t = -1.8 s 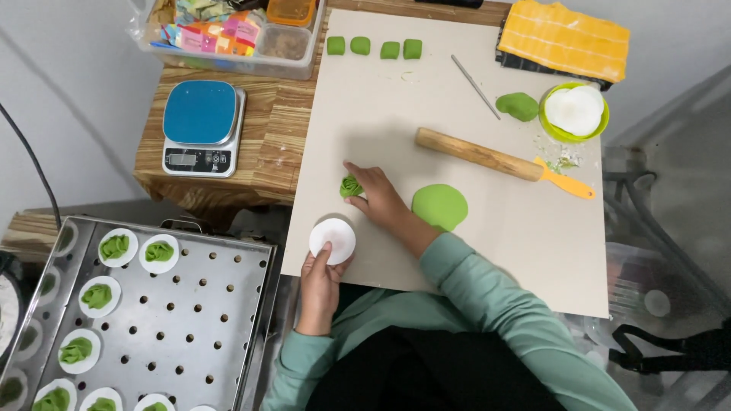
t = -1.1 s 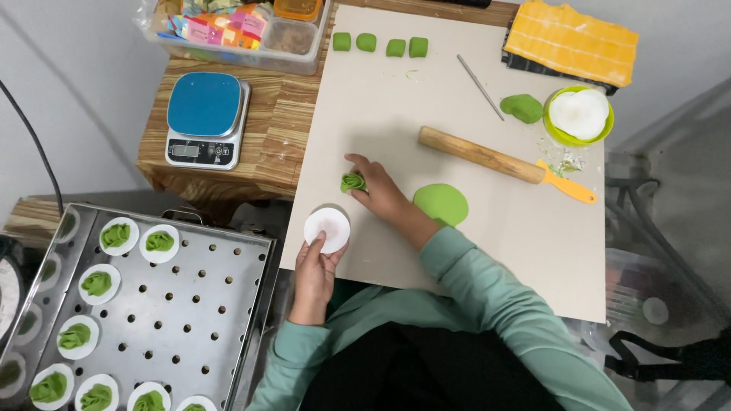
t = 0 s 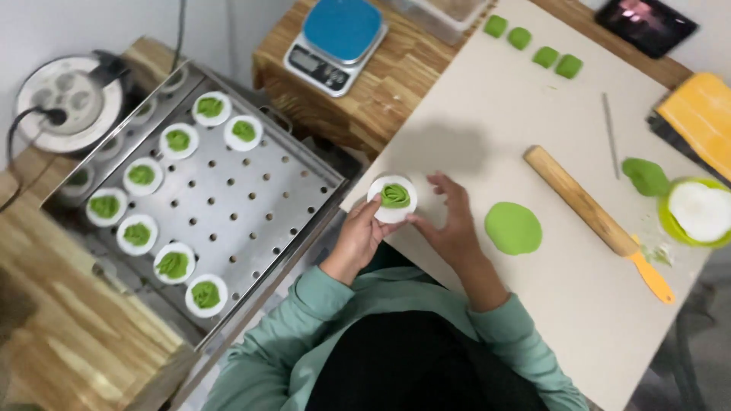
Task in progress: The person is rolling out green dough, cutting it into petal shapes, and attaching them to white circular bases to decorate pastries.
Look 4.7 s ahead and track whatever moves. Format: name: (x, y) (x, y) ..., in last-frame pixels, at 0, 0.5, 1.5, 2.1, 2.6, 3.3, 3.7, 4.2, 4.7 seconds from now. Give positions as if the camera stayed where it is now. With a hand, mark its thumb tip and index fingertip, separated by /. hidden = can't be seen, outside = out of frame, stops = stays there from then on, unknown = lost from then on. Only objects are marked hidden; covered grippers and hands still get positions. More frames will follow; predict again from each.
green dough rose: (395, 195) (180, 194) (180, 204) (180, 204) hidden hidden hidden hidden hidden
white circular paper base: (392, 199) (180, 196) (183, 205) (183, 205) hidden hidden hidden hidden hidden
left hand: (376, 193)/(388, 194) (170, 203)/(170, 201) (180, 195)/(169, 181) (520, 272)/(531, 243) (529, 261)/(531, 234) (515, 242)/(526, 221) (511, 245)/(528, 222) (507, 261)/(507, 218) (513, 163)/(521, 167)
right hand: (408, 219)/(435, 177) (424, 208)/(456, 174) (449, 210)/(454, 188) (584, 266)/(592, 255) (652, 252)/(666, 241) (514, 246)/(528, 226) (520, 243)/(527, 220) (668, 290)/(692, 284) (673, 305)/(677, 314)

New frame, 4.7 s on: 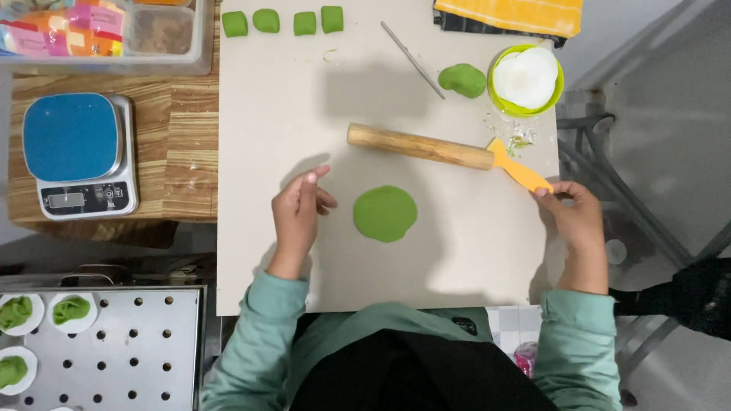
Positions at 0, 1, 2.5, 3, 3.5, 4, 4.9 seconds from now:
orange plastic scraper: (520, 171) (440, 234) (410, 243) (466, 247) (429, 214) (422, 213) (419, 216)
left hand: (314, 179)/(328, 170) (359, 163)/(366, 142) (358, 161)/(363, 135) stops
right hand: (540, 188)/(548, 192) (428, 231)/(435, 224) (397, 237)/(400, 236) (453, 243)/(454, 241) (413, 209)/(427, 206) (405, 209)/(417, 203) (405, 207)/(414, 210)

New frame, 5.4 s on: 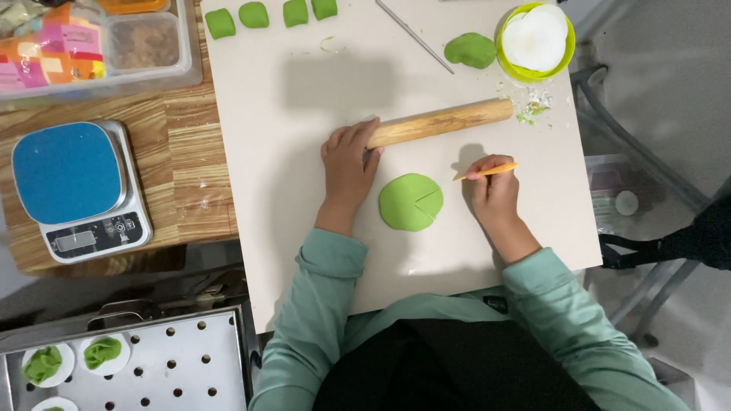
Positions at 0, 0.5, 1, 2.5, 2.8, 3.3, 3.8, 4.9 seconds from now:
orange plastic scraper: (488, 171) (495, 162) (501, 153) (343, 122) (494, 95) (568, 120) (493, 183) (471, 159)
left hand: (378, 150)/(376, 121) (379, 149)/(377, 120) (378, 149)/(376, 119) (271, 148)/(355, 119) (421, 117)/(469, 91) (402, 125)/(400, 98) (391, 150)/(391, 125) (348, 141)/(353, 112)
right hand: (472, 170)/(484, 169) (474, 158)/(483, 150) (482, 148)/(488, 133) (324, 126)/(311, 98) (465, 97)/(465, 63) (539, 119)/(565, 88) (481, 174)/(474, 172) (450, 166)/(464, 142)

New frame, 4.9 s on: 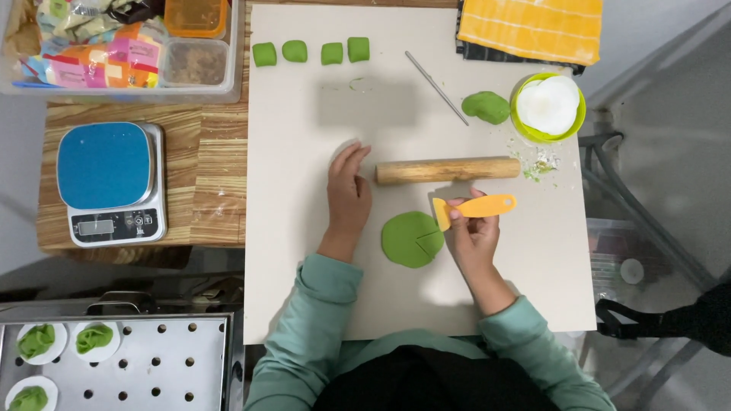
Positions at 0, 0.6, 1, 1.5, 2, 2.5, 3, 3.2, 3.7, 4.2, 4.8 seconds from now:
orange plastic scraper: (474, 208) (473, 207) (473, 208) (467, 202) (472, 208) (475, 207) (467, 209) (461, 211) (436, 219) (434, 223) (432, 201)
left hand: (361, 174)/(370, 149) (365, 172)/(358, 148) (366, 172)/(349, 142) (544, 188)/(557, 162) (370, 174)/(380, 208) (338, 165)/(359, 185) (352, 177)/(345, 152) (356, 169)/(338, 142) (349, 162)/(335, 137) stops
right hand: (453, 211)/(469, 190) (452, 212)/(471, 193) (451, 214)/(469, 194) (455, 219)/(468, 199) (451, 216)/(466, 195) (451, 212)/(472, 190) (443, 216)/(462, 193) (438, 218)/(455, 196) (421, 220)/(428, 204) (420, 222)/(422, 216) (415, 207)/(421, 196)

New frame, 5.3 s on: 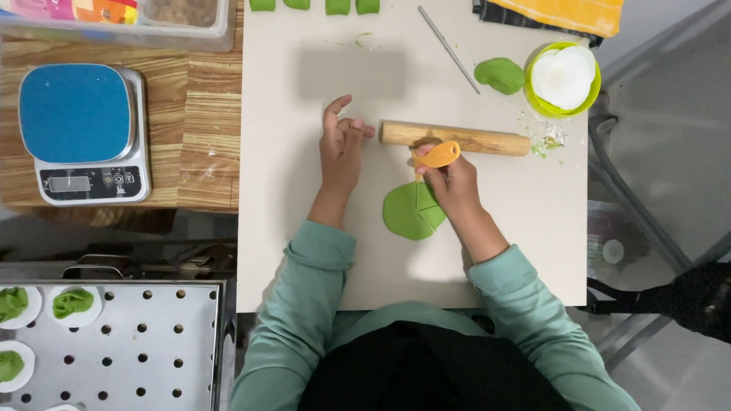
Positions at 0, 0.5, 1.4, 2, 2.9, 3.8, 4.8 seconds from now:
orange plastic scraper: (435, 158) (456, 175) (428, 181) (418, 194) (384, 172) (440, 231) (438, 238)
right hand: (418, 168)/(424, 150) (428, 180)/(438, 164) (417, 186)/(413, 175) (408, 203)/(400, 194) (379, 187)/(377, 175) (417, 232)/(428, 223) (419, 239)/(427, 228)

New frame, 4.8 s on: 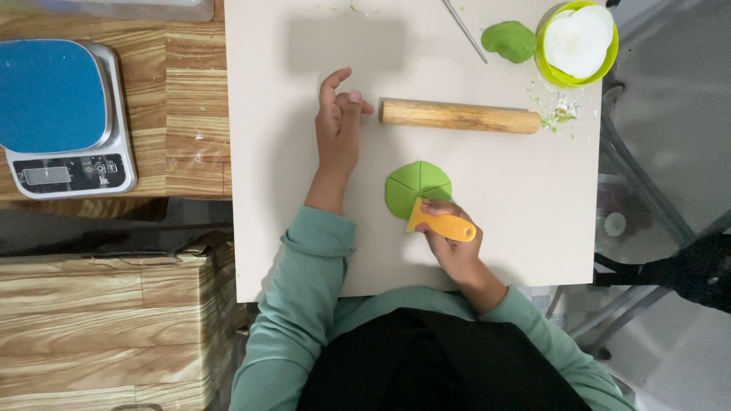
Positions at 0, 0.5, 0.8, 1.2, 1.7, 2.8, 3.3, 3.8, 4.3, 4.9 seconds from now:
orange plastic scraper: (442, 223) (435, 220) (427, 236) (441, 255) (453, 195) (413, 208) (367, 221) (500, 168) (487, 182) (487, 182)
left hand: (354, 93)/(349, 72) (356, 94)/(351, 74) (352, 96)/(348, 74) (350, 93)/(347, 73) (351, 94)/(347, 74) (353, 97)/(347, 75) (312, 103)/(311, 82) (386, 189)/(383, 172) (390, 191)/(391, 185) (388, 194)/(387, 193)
right hand: (423, 224)/(431, 212) (421, 220)/(425, 211) (408, 234)/(416, 228) (422, 249)/(421, 238) (431, 193)/(432, 189) (411, 199)/(404, 199) (370, 212)/(365, 212) (506, 178)/(512, 154) (504, 185)/(504, 167) (496, 187)/(498, 173)

